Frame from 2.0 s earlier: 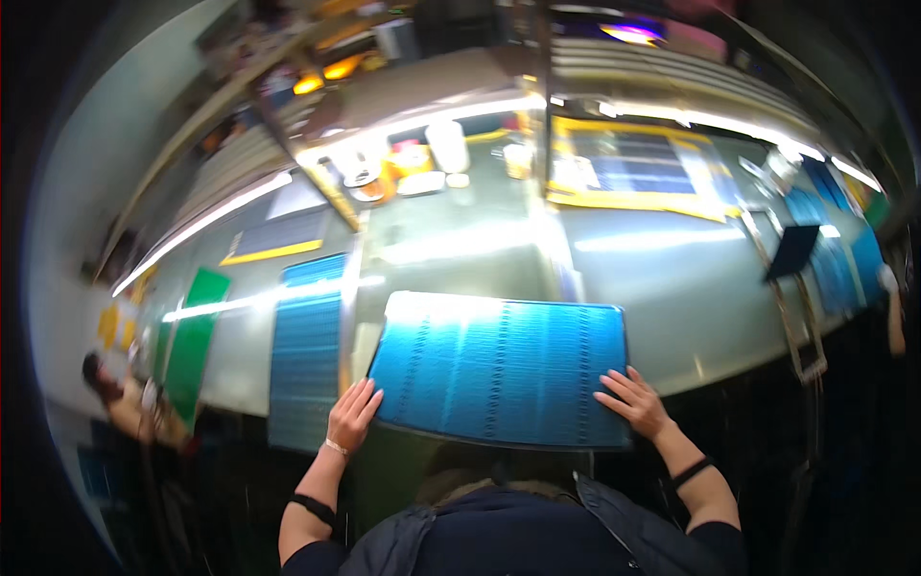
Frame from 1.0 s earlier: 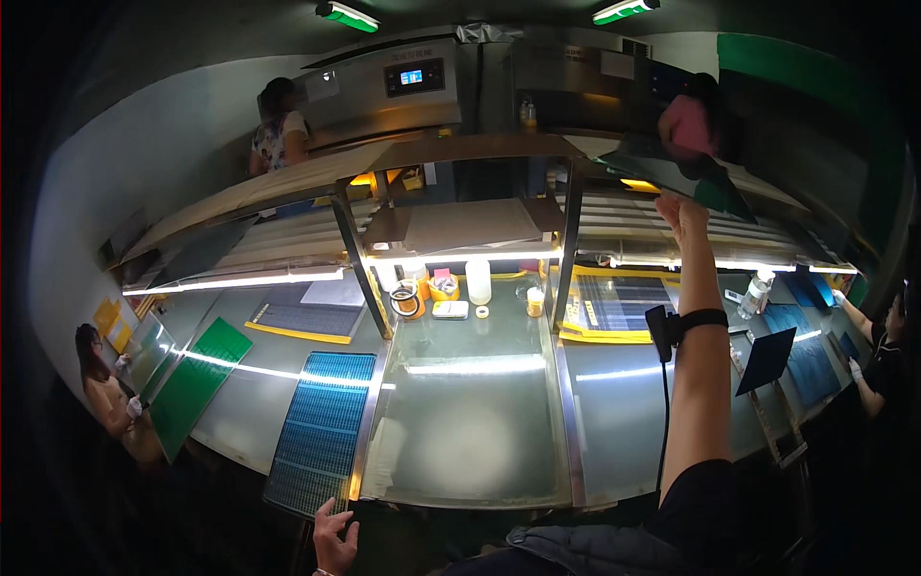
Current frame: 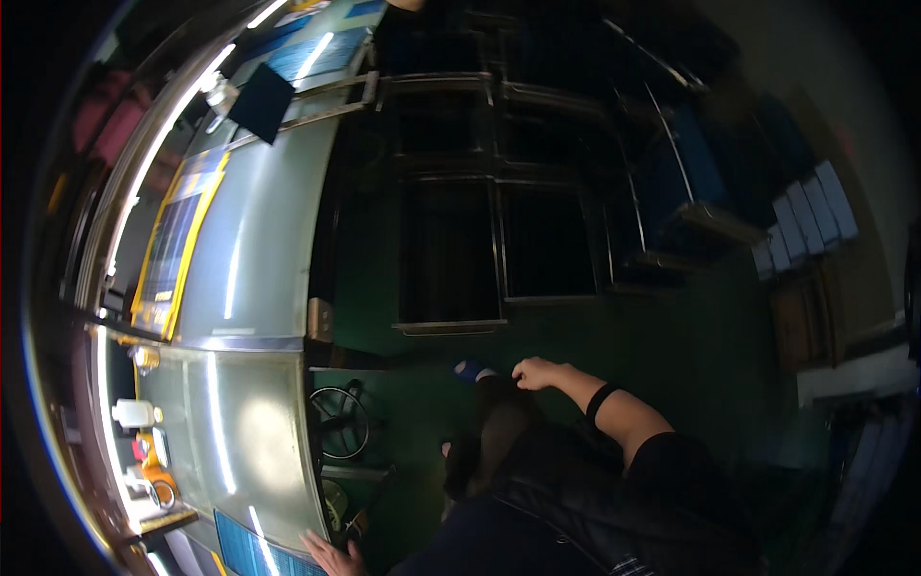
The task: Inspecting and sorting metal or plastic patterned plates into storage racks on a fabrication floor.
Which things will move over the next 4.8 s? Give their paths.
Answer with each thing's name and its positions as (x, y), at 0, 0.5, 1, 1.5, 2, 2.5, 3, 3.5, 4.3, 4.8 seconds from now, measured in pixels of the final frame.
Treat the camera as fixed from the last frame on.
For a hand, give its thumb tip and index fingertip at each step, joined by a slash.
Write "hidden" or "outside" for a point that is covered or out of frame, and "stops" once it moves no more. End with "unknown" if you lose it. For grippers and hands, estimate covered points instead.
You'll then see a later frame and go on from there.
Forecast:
plain blue plate: hidden hidden (527, 252) (540, 235) (419, 167) (236, 421) (251, 440) (251, 445) (249, 436) (232, 425)
plain blue plate: (259, 554) (259, 554) (259, 554) (259, 554) (259, 554) (259, 554) outside outside outside outside
clear film with black pattern: (259, 554) (259, 554) (259, 554) (259, 554) (259, 554) (259, 554) outside outside outside outside
left hand: (352, 541)/(309, 536) (294, 425)/(278, 429) (280, 436)/(266, 448) (291, 449)/(276, 456) (311, 401)/(299, 395) (349, 560)/(333, 567) outside outside (340, 549)/(341, 551) (327, 545)/(322, 546)
right hand: (520, 385)/(513, 375) (543, 274)/(541, 271) (525, 267)/(532, 264) (549, 246)/(554, 251) (486, 185)/(500, 188) (300, 397)/(298, 394) (301, 409)/(305, 408) (294, 411)/(303, 409) (294, 419)/(309, 426) (278, 415)/(281, 418)

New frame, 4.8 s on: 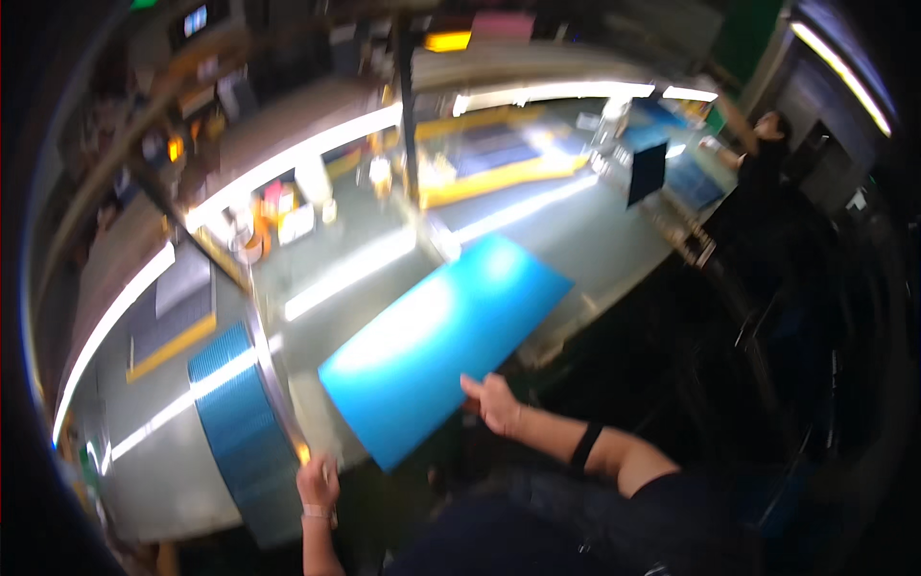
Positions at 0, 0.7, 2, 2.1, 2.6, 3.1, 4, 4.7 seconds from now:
plain blue plate: (439, 343) (423, 340) (407, 351) stops
plain blue plate: (247, 429) (247, 429) (265, 436) (266, 433) (250, 436) stops
clear film with black pattern: (247, 429) (247, 429) (258, 446) (258, 444) (252, 436) (77, 354) (422, 376) (398, 345)
left hand: (333, 464)/(328, 459) (277, 433)/(256, 400) (358, 498)/(347, 492) (353, 497)/(349, 490) (283, 496)/(276, 490) (292, 448)/(275, 437) (338, 483)/(337, 476) (330, 424)/(319, 398)
right hand: (463, 375)/(456, 376) (476, 294)/(470, 274) (305, 406)/(283, 395) (306, 419)/(284, 405) (298, 411)/(293, 411) (120, 308)/(123, 302) (459, 445)/(444, 420) (532, 307)/(531, 301)

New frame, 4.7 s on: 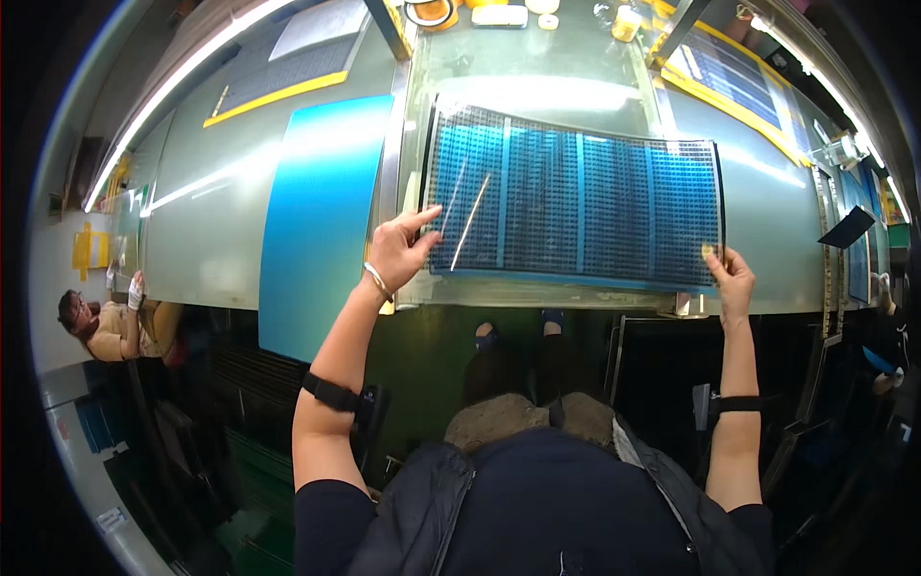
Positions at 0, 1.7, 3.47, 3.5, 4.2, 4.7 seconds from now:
left hand: (433, 242)/(435, 205) (434, 268)/(439, 217) (418, 273)/(421, 222) (417, 272)/(418, 221) (450, 163)/(435, 136) (429, 153)/(421, 132)
right hand: (712, 255)/(711, 247) (710, 263)/(712, 253) (683, 186)/(684, 171) (681, 187)/(684, 172) (675, 188)/(690, 171) (676, 295)/(703, 249)

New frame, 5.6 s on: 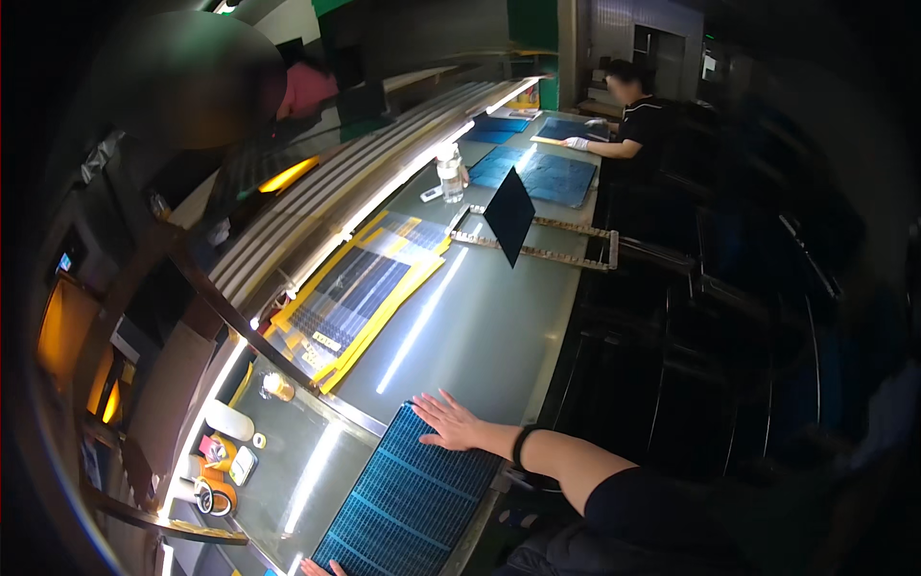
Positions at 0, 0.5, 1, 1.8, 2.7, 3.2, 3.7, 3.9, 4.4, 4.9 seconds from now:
plain blue plate: (403, 504) (423, 517) (417, 539) (396, 532) (434, 517) stops
plain blue plate: outside outside outside outside outside outside (656, 449) (752, 406) (717, 412) (712, 410)
clear film with black pattern: (403, 504) (423, 517) (419, 535) hidden hidden hidden hidden hidden hidden hidden
clear film with black pattern: hidden hidden hidden hidden outside (408, 574) (341, 526) (354, 522) (344, 564) outside
left hand: (338, 561)/(308, 558) outside outside outside outside outside outside outside outside outside
right hand: (422, 439)/(416, 404) (495, 452)/(488, 419) (506, 408)/(499, 389) (435, 544)/(408, 533) outside outside/(464, 571) (677, 494)/(668, 483) (738, 458)/(741, 443) (705, 455)/(711, 441) (701, 451)/(707, 439)

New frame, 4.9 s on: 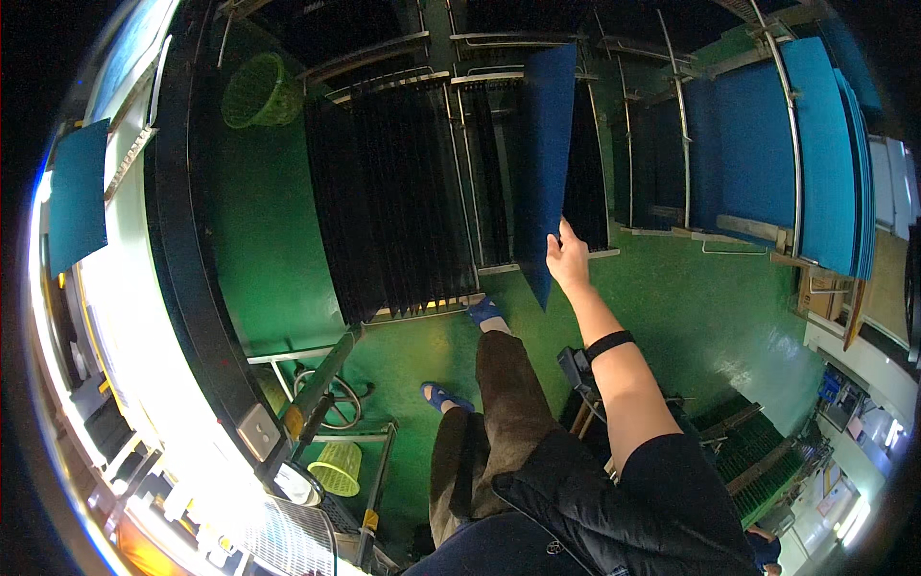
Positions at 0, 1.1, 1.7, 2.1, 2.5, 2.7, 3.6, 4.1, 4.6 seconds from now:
plain blue plate: (547, 166) (513, 158) (510, 160) (496, 168) (496, 168) hidden hidden hidden hidden
clear film with black pattern: (288, 537) (294, 522) (297, 523) (289, 528) (275, 569) (259, 532) (260, 485) (261, 493) (267, 523)
left hand: outside/(302, 574) (305, 574)/(310, 572) (306, 572)/(312, 571) outside outside outside (325, 535)/(317, 533) (326, 534)/(317, 532) (332, 567)/(323, 565)
right hand: (551, 234)/(558, 210) (530, 208)/(532, 183) (526, 206)/(530, 178) (515, 200)/(539, 178) (526, 210)/(537, 191) (501, 270)/(500, 252) (655, 377)/(663, 345) (579, 352)/(580, 312) (296, 434)/(307, 398)

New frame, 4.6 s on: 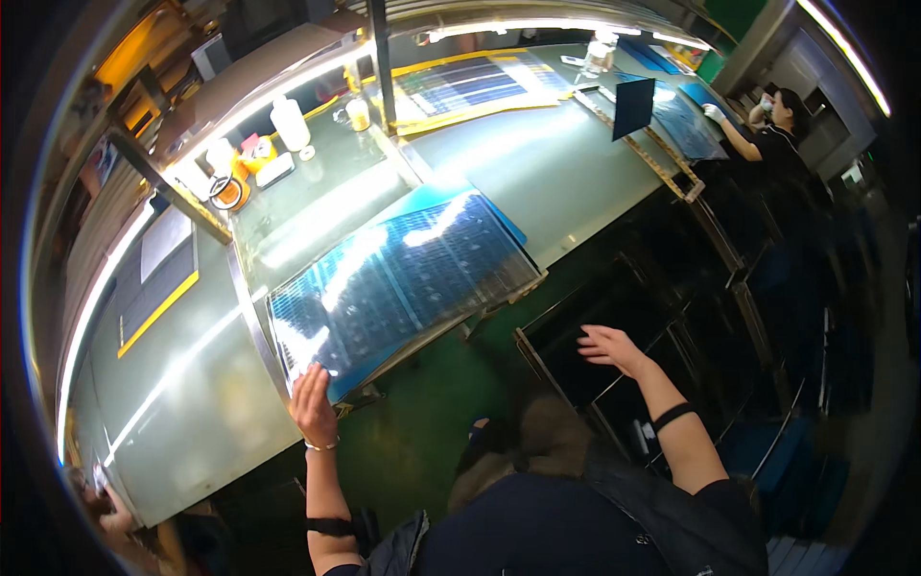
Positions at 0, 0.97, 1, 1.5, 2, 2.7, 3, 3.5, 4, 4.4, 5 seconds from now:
left hand: (320, 385)/(323, 373) (310, 361)/(295, 342) (311, 361)/(299, 342) (327, 398)/(313, 359) (333, 405)/(316, 361) (328, 420)/(309, 376) (327, 419)/(312, 374) (328, 419)/(312, 374) (337, 430)/(317, 385) (331, 419)/(313, 374) (305, 328)/(282, 316)
right hand: (592, 329)/(584, 329) (507, 222)/(505, 213) (506, 221)/(505, 210) (515, 221)/(513, 210) (516, 223)/(514, 211) (477, 213)/(476, 199) (462, 194)/(458, 184) (459, 191)/(452, 186) (457, 193)/(448, 185) (457, 188)/(450, 181) (451, 200)/(449, 181)

